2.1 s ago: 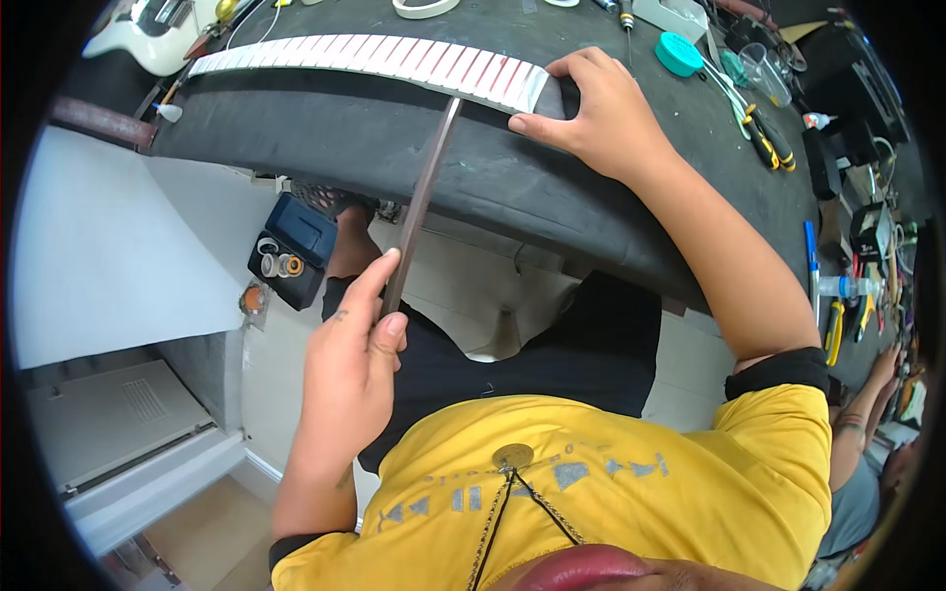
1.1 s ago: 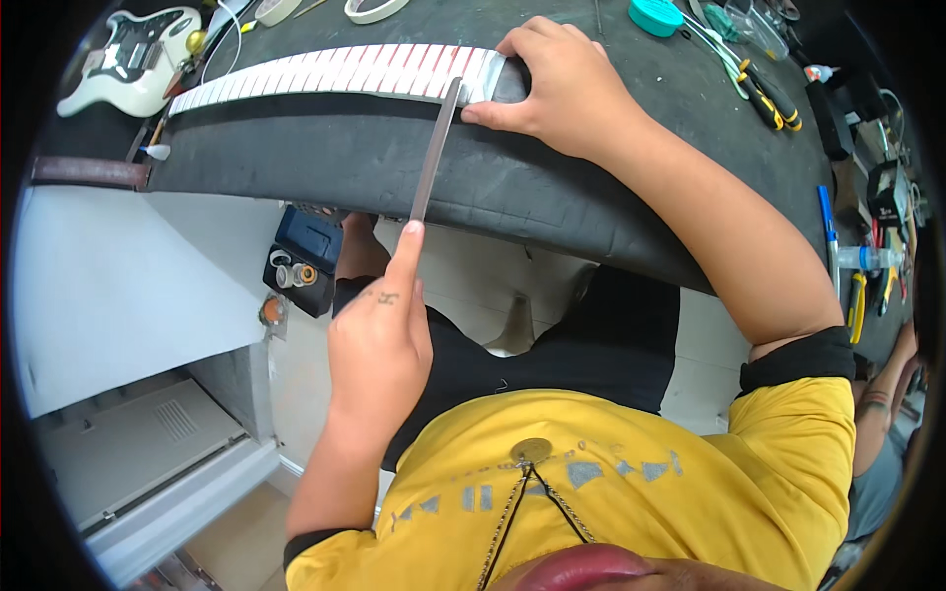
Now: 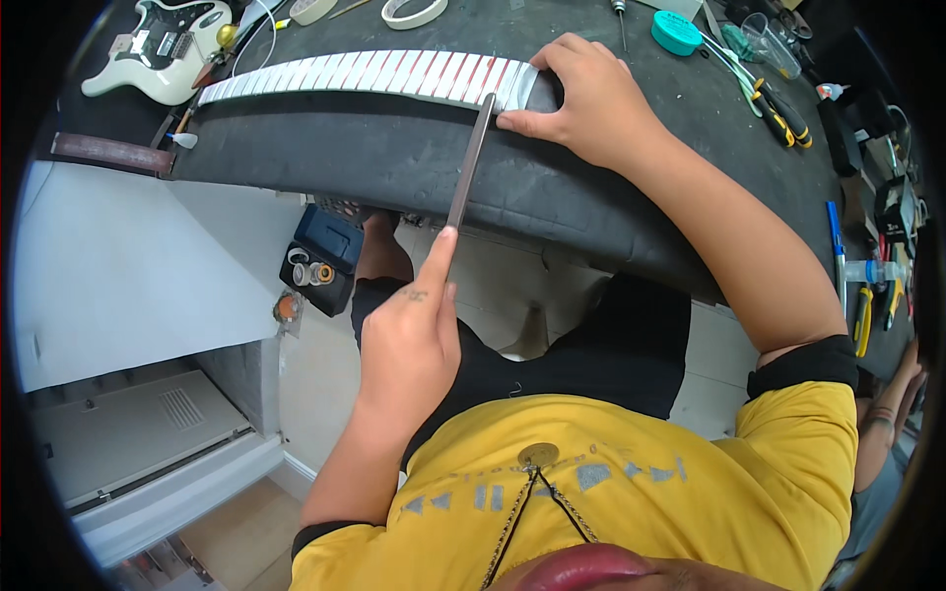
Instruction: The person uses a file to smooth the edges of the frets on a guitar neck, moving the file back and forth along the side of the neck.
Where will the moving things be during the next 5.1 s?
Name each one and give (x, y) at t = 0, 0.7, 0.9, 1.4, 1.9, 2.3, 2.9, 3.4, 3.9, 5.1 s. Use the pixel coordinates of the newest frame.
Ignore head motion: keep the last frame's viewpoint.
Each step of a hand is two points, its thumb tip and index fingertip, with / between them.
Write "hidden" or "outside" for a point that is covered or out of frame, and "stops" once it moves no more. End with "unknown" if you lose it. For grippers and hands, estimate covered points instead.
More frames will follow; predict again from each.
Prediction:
long metal fret file: (469, 168) (484, 55) (503, 65) (503, 45) (500, 44) (496, 83) (497, 56) (493, 75) (486, 115) (495, 54)
left hand: (448, 276)/(452, 217) (470, 106)/(472, 77) (468, 156)/(474, 111) (472, 114)/(480, 76) (476, 98)/(485, 63) (460, 171)/(471, 123) (468, 123)/(476, 83) (468, 147)/(474, 104) (457, 210)/(464, 162) (465, 124)/(474, 83)

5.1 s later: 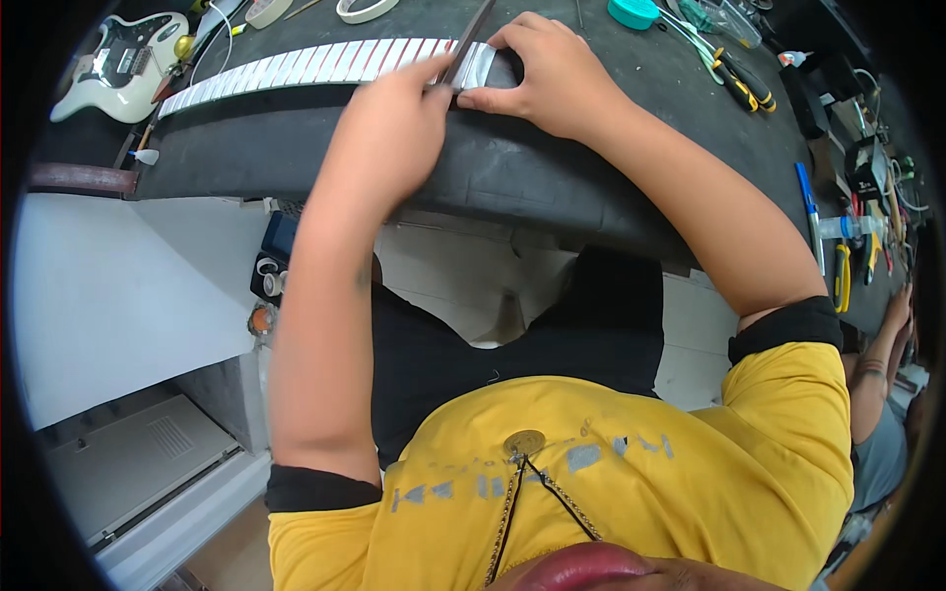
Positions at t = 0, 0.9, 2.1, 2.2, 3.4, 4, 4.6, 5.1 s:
long metal fret file: (469, 38) (423, 186) (474, 80) (445, 156) (455, 122) (463, 94) (476, 59) (465, 105)
left hand: (439, 108)/(448, 68) (400, 284)/(404, 228) (449, 165)/(448, 124) (424, 244)/(424, 195) (430, 232)/(426, 177) (439, 201)/(439, 146) (446, 149)/(451, 107) (438, 211)/(439, 154)
right hand: (476, 100)/(506, 45) (485, 101)/(511, 46) (500, 104)/(526, 53) (499, 107)/(526, 54) (499, 104)/(528, 48) (496, 105)/(527, 51) (492, 101)/(521, 49) (501, 100)/(523, 47)

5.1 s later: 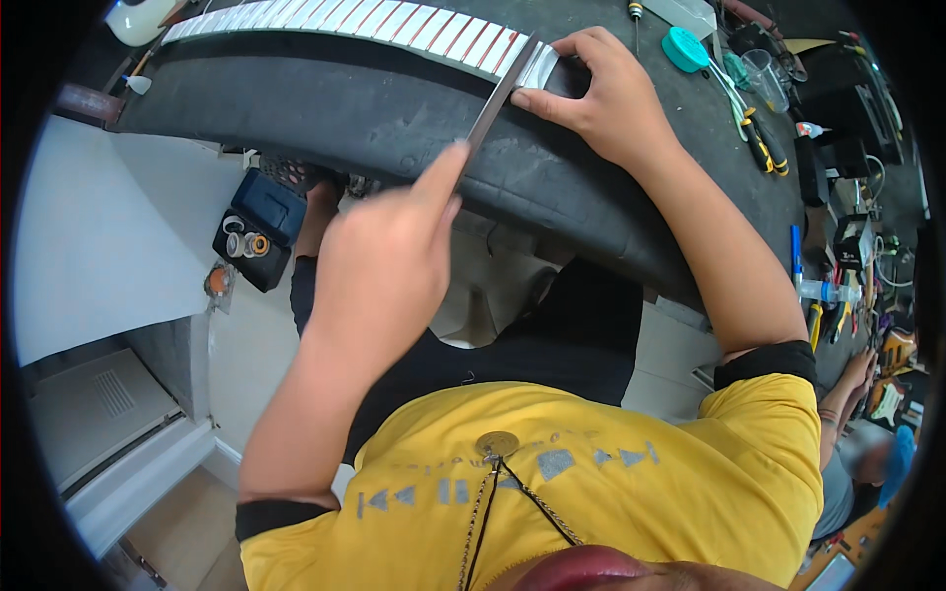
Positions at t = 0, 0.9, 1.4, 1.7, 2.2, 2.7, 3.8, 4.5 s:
long metal fret file: (498, 98) (511, 75) (534, 30) (497, 93) (480, 124) (475, 131) (493, 107) (477, 130)
left hand: (446, 206)/(459, 145) (464, 160)/(477, 116) (492, 102)/(497, 71) (443, 191)/(457, 141) (429, 223)/(447, 164) (429, 235)/(442, 178) (444, 210)/(462, 156) (429, 248)/(439, 185)

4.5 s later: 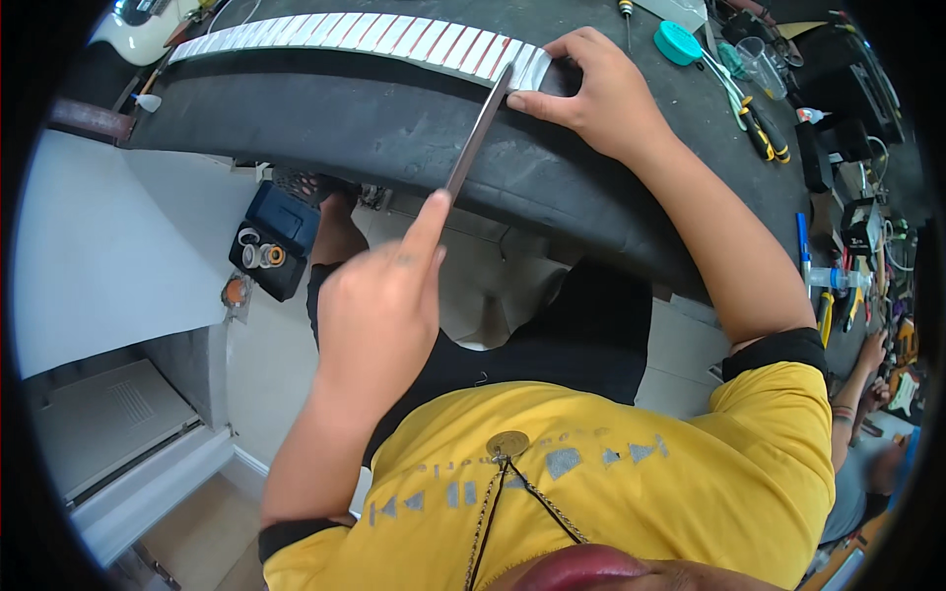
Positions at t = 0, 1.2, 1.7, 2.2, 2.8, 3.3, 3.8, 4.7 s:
long metal fret file: (476, 136) (441, 207) (475, 138) (481, 125) (476, 169) (526, 37) (515, 48) (426, 95)
left hand: (436, 250)/(443, 189) (408, 323)/(412, 268) (429, 252)/(438, 195) (441, 232)/(452, 176) (440, 304)/(440, 230) (501, 89)/(496, 59) (480, 119)/(482, 81) (401, 198)/(403, 139)
right hand: (518, 104)/(549, 57) (517, 104)/(547, 57) (514, 106)/(547, 58) (516, 108)/(548, 61) (519, 115)/(553, 69) (510, 114)/(545, 66) stops

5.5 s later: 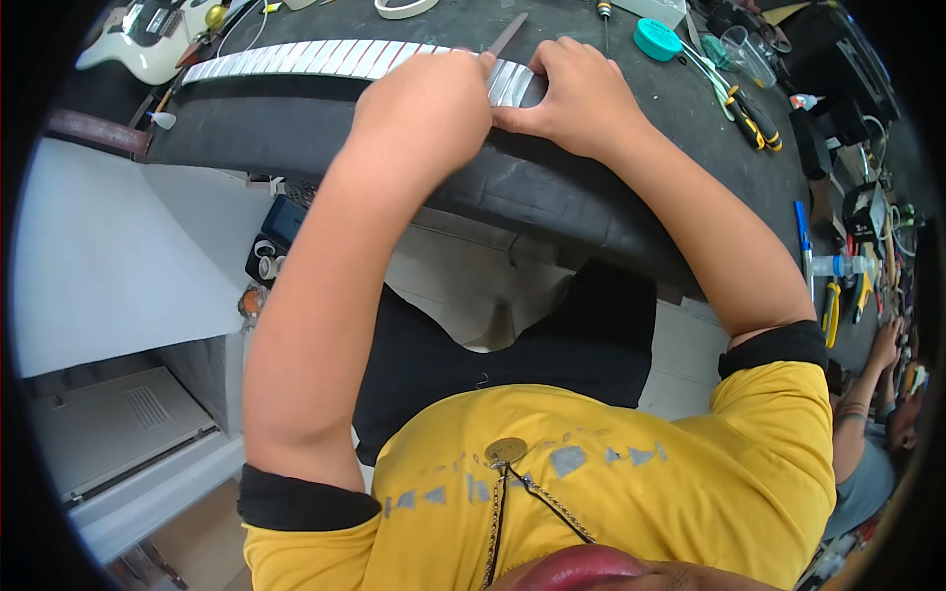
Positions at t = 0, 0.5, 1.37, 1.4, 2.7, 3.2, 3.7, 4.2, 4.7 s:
long metal fret file: (504, 38) (499, 42) (457, 144) (463, 127) (498, 40) (491, 47) (493, 60) (479, 97) (452, 158)
left hand: (464, 103)/(474, 77) (456, 100)/(462, 78) (425, 260)/(432, 201) (430, 231)/(439, 176) (464, 107)/(472, 74) (460, 111)/(467, 82) (457, 140)/(462, 107) (439, 185)/(450, 141) (417, 269)/(423, 210)

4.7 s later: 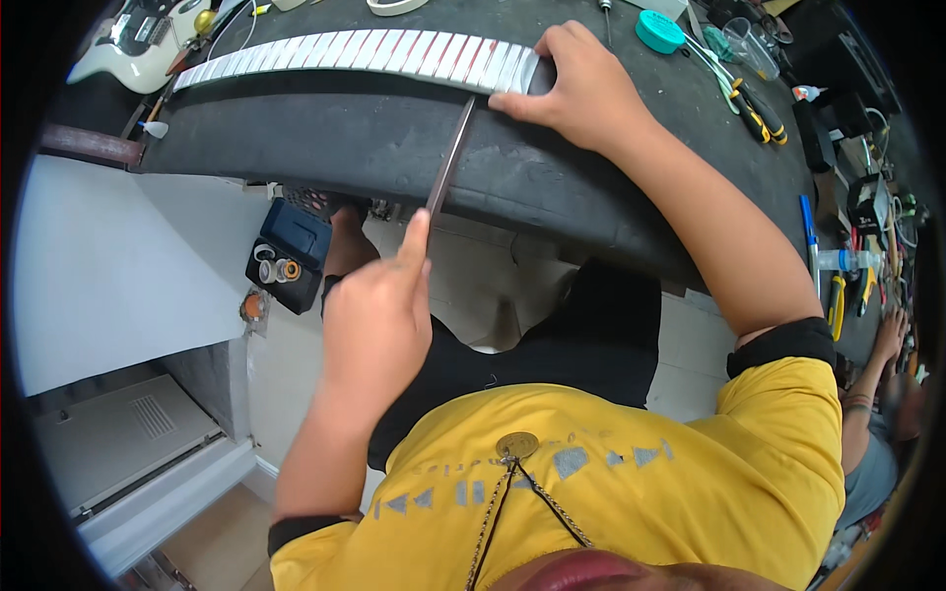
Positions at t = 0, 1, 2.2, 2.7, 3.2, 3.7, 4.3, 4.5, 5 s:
long metal fret file: (449, 160) (467, 127) (442, 193) (456, 176) (476, 121) (491, 87) (463, 148) (474, 111) (462, 149)
left hand: (419, 275)/(423, 215) (440, 226)/(444, 175) (413, 301)/(420, 242) (419, 299)/(427, 234) (442, 220)/(448, 173) (448, 180)/(460, 132) (432, 254)/(443, 189) (437, 215)/(448, 156) (428, 259)/(433, 207)
right hand: (501, 112)/(542, 64) (502, 121)/(549, 75) (496, 131)/(543, 84) (501, 130)/(549, 84) (504, 129)/(551, 85) (506, 128)/(550, 86) (503, 134)/(546, 88) stops

